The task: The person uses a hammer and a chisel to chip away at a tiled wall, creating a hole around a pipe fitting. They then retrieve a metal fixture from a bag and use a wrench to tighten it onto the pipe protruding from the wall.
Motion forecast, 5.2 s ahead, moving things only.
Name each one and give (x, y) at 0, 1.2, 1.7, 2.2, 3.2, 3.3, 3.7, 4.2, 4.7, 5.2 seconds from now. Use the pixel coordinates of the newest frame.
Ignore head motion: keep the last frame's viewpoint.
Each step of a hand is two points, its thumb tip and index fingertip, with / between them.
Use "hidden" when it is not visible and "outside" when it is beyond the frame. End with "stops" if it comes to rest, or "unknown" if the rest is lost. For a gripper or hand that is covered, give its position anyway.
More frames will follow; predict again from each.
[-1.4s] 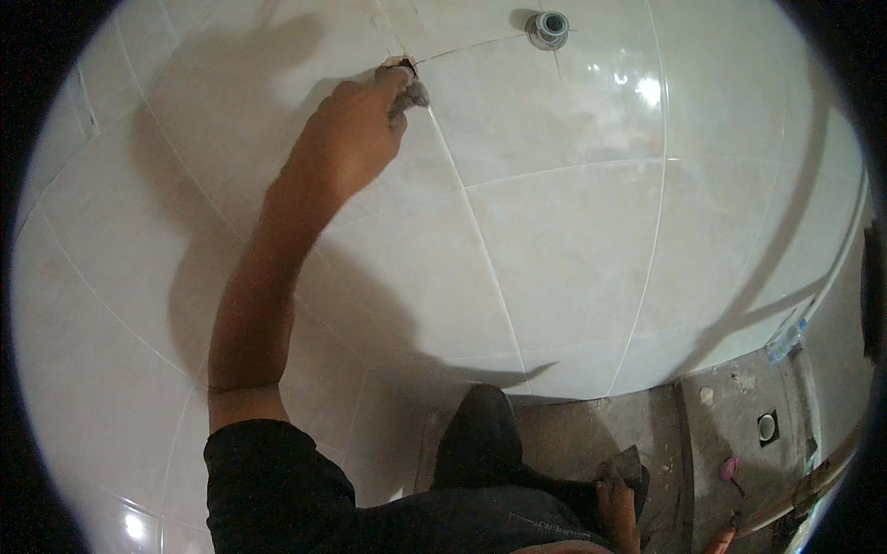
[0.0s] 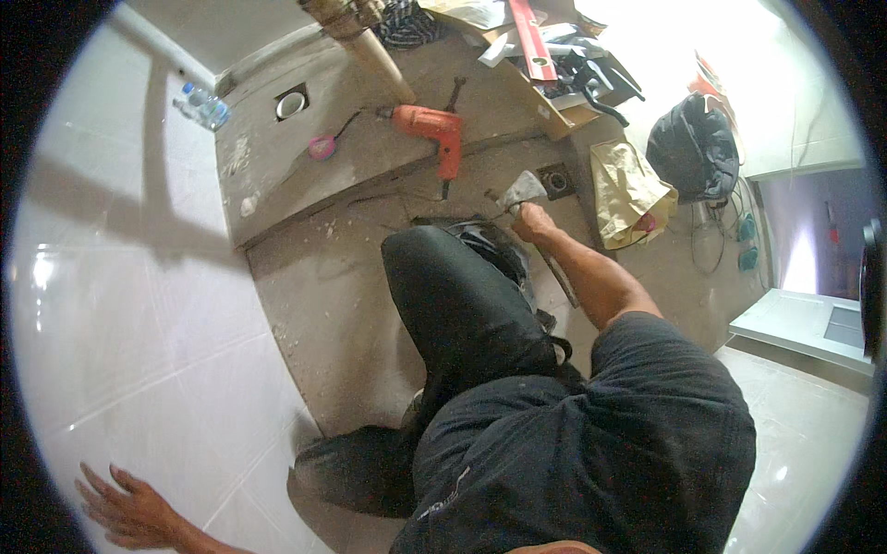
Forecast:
black shower mixer faucet: (589, 86) (589, 86) (589, 86) (591, 76) (587, 29) (534, 15) (267, 181) (289, 315) (322, 294) (277, 342)
left hand: (106, 471)/(80, 465) (321, 400)/(305, 383) (326, 368)/(313, 352) (292, 413)/(302, 421) (309, 336)/(299, 314) (330, 260)/(315, 235) (238, 275)/(258, 234) (258, 334)/(262, 320) (275, 309)/(280, 295) (208, 397)/(217, 364)
right hand: (513, 225)/(522, 219) (472, 272)/(487, 222) (514, 281)/(516, 261) (594, 58)/(608, 50) (610, 35)/(617, 33) (564, 27)/(568, 22) (298, 212)/(312, 165) (301, 265)/(295, 250) (325, 234)/(320, 225) (271, 257)/(265, 290)

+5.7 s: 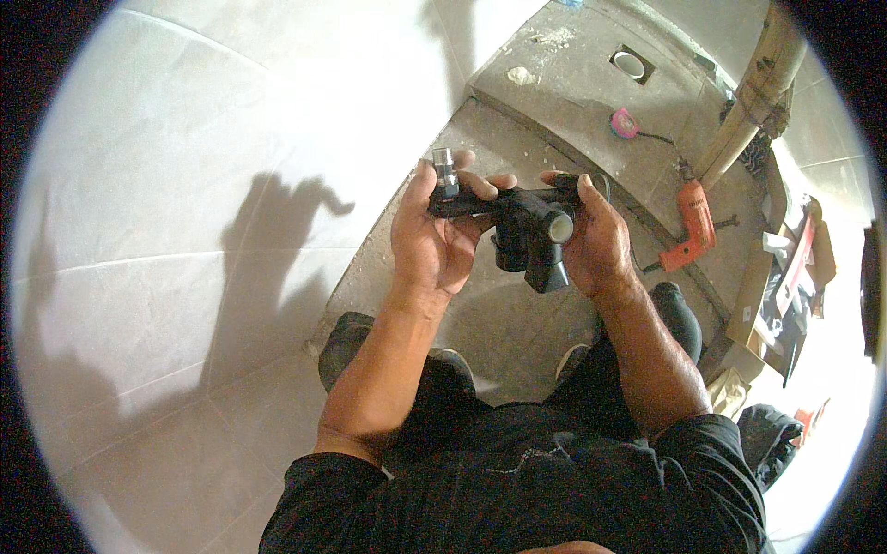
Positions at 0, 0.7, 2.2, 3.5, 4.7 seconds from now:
black shower mixer faucet: (518, 224) (530, 232) (488, 235) (389, 276) (161, 423)
open-end metal wrench: (725, 223) (725, 223) (725, 223) (718, 203) hidden
left hand: (418, 165)/(464, 154) (451, 173)/(476, 174) (388, 180)/(426, 169) (332, 216)/(357, 216) (197, 205)/(246, 217)
right hand: (587, 175)/(547, 177) (587, 196)/(562, 201) (562, 204)/(522, 211) (720, 209)/(726, 212) unknown

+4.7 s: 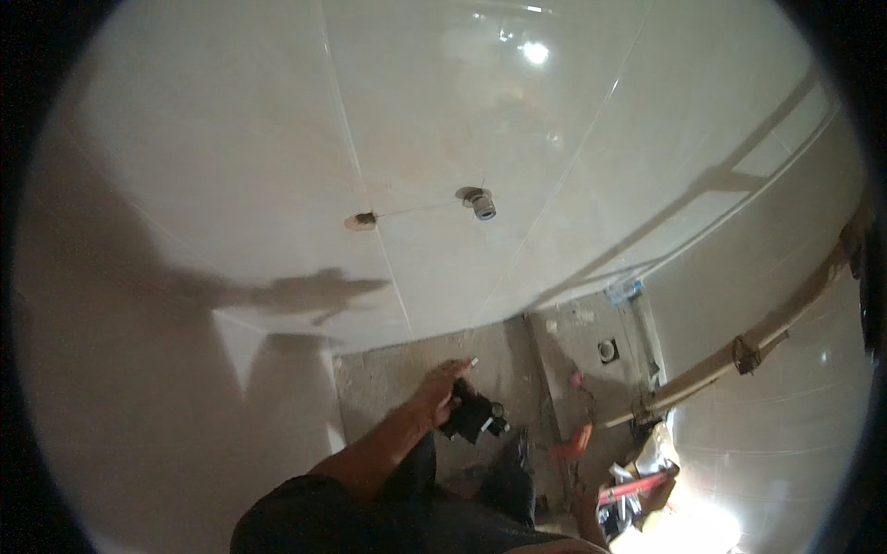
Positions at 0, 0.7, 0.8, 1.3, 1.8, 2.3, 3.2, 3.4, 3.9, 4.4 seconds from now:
black shower mixer faucet: (473, 413) (369, 428) (361, 427) (373, 450) (379, 441) (376, 430) (495, 356) (506, 348) (514, 348) (504, 354)
open-end metal wrench: (577, 474) (573, 265) (566, 235) (520, 205) (477, 217) (503, 209) (500, 215) (505, 216) (520, 223) (523, 230)
left hand: (465, 358)/(468, 365) (386, 355)/(391, 360) (373, 353)/(381, 360) (349, 375)/(360, 376) (351, 374)/(365, 378) (354, 358)/(369, 368) (501, 266)/(515, 265) (502, 252)/(524, 261) (501, 252)/(511, 263) (508, 271)/(498, 272)
right hand: (613, 448)/(614, 443) (623, 286)/(612, 275) (615, 247)/(604, 238) (555, 191)/(554, 185) (499, 201)/(491, 193) (539, 198)/(524, 186) (532, 206)/(535, 197) (542, 206)/(542, 198) (557, 222)/(558, 218) (553, 230)/(551, 228)

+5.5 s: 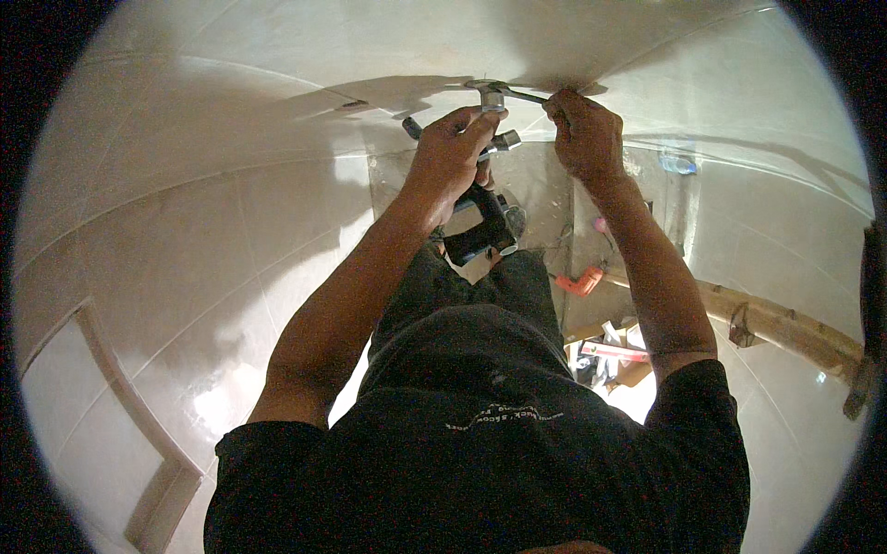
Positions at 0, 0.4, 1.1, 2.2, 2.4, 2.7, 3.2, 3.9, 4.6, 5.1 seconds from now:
black shower mixer faucet: (478, 211) (478, 209) (456, 225) (426, 226) (429, 223) (428, 214) (384, 233) (410, 234) (541, 207) (563, 192)
open-end metal wrench: (528, 97) (524, 98) (525, 100) (543, 93) (546, 94) (535, 93) (525, 94) (560, 97) (498, 92) hidden
left hand: (499, 116)/(505, 126) (485, 120)/(503, 120) (442, 123)/(467, 143) (412, 131)/(433, 152) (416, 129)/(434, 149) (432, 118)/(459, 130) (382, 146)/(406, 153) (418, 143)/(437, 177) (513, 107)/(543, 123) (516, 99)/(543, 110)
right hand: (557, 112)/(550, 106) (550, 112)/(546, 104) (543, 110)/(544, 105) (549, 95)/(551, 94) (557, 97)/(561, 95) (542, 96)/(546, 94) (534, 93)/(534, 94) (581, 116)/(583, 111) (524, 79)/(523, 72) (447, 82)/(436, 75)

